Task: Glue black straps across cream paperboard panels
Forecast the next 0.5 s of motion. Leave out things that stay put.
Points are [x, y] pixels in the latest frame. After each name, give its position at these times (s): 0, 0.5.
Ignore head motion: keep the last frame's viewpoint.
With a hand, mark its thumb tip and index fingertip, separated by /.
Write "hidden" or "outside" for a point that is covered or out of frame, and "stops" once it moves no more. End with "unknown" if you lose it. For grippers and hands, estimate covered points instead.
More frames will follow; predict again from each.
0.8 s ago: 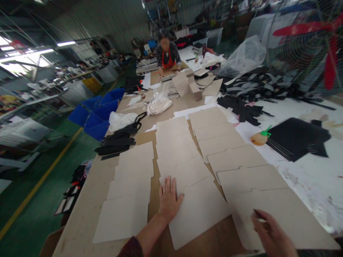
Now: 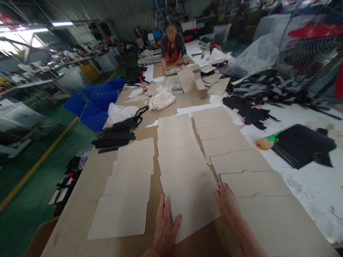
left hand: [175, 215]/[168, 200] [172, 206]/[166, 192]
right hand: [217, 190]/[216, 186] [211, 185]/[213, 177]

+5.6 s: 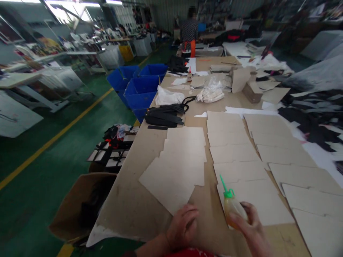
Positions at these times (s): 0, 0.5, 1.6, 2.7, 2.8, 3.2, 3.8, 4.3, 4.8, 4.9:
glue bottle with green nozzle: hidden [198, 208] [198, 189] [215, 211] [214, 210] [205, 208] [208, 207] [203, 204] [196, 199] [187, 195]
cream paperboard panel: [169, 183] [163, 187] [176, 190] stops
left hand: [197, 223]/[203, 215] [154, 179]/[147, 162] [152, 190]/[155, 183] [171, 215]/[176, 201] [171, 215]/[176, 201] [171, 215]/[176, 201] [170, 214]/[176, 201] [170, 214]/[176, 201] [162, 206]/[168, 193] [157, 194]/[163, 183]

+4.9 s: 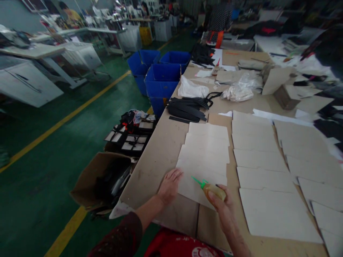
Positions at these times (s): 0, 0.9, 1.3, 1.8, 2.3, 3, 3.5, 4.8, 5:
glue bottle with green nozzle: [214, 192] [198, 186] [196, 186] [203, 169] [201, 165] [221, 165] [233, 180] [234, 159] [232, 156]
left hand: [177, 185]/[184, 175] [174, 175]/[182, 168] [174, 175]/[182, 168] [179, 162]/[184, 158] [180, 163]/[184, 159] [180, 162]/[182, 159] [182, 155]/[188, 150] stops
right hand: [212, 192]/[217, 187] [198, 187]/[198, 181] [194, 188]/[196, 182] [200, 168]/[206, 164] [199, 166]/[201, 161] [217, 163]/[223, 162] [230, 179]/[237, 177] [231, 158]/[238, 156] [229, 155]/[235, 153]

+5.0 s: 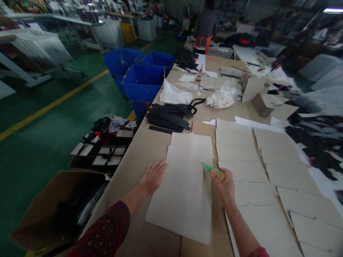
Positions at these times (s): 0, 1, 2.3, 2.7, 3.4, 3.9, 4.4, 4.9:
glue bottle with green nozzle: [217, 174] [197, 169] [197, 160] [219, 155] [218, 150] [201, 148] [190, 147] [192, 146]
left hand: [161, 174]/[168, 166] [167, 167]/[172, 161] [168, 167]/[171, 161] [170, 158]/[174, 151] stops
right hand: [213, 174]/[220, 170] [194, 170]/[199, 163] [195, 158]/[201, 155] [216, 154]/[222, 151] [215, 150]/[218, 147] [198, 148]/[203, 145] [188, 148]/[190, 144] [189, 147]/[192, 143]

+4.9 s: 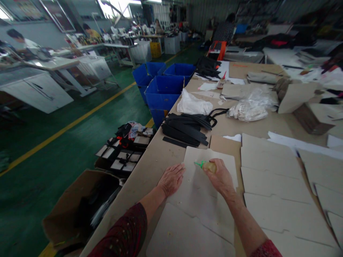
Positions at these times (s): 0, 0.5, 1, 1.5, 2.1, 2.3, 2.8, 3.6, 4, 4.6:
glue bottle with green nozzle: [210, 167] [294, 223] outside outside outside outside outside outside outside outside
left hand: [182, 177]/[187, 170] [183, 175]/[186, 165] [218, 233]/[225, 223] outside outside outside outside outside outside outside
right hand: [206, 168]/[209, 163] [298, 224]/[302, 221] unknown

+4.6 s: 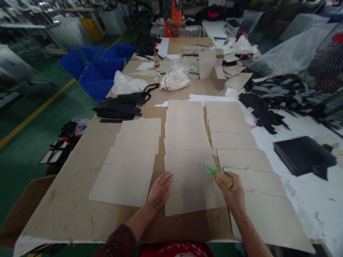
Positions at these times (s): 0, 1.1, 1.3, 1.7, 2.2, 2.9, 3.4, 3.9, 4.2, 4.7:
glue bottle with green nozzle: [223, 179] [195, 179] [191, 180] [190, 177] [194, 168] [185, 155] [186, 153] [213, 147] [213, 152] [213, 148]
left hand: [168, 184]/[175, 176] [168, 184]/[172, 176] [168, 184]/[172, 176] [168, 184]/[172, 176] [166, 183]/[170, 175] [168, 158]/[172, 153] [168, 158]/[172, 152] [165, 156]/[170, 150] [166, 148]/[172, 142] [166, 148]/[172, 143]
right hand: [219, 178]/[225, 173] [192, 181]/[198, 173] [188, 182]/[192, 175] [188, 179]/[190, 172] [190, 169]/[196, 164] [183, 156]/[185, 150] [184, 154]/[186, 149] [208, 146]/[216, 144] [209, 152]/[215, 148] [210, 149]/[213, 145]

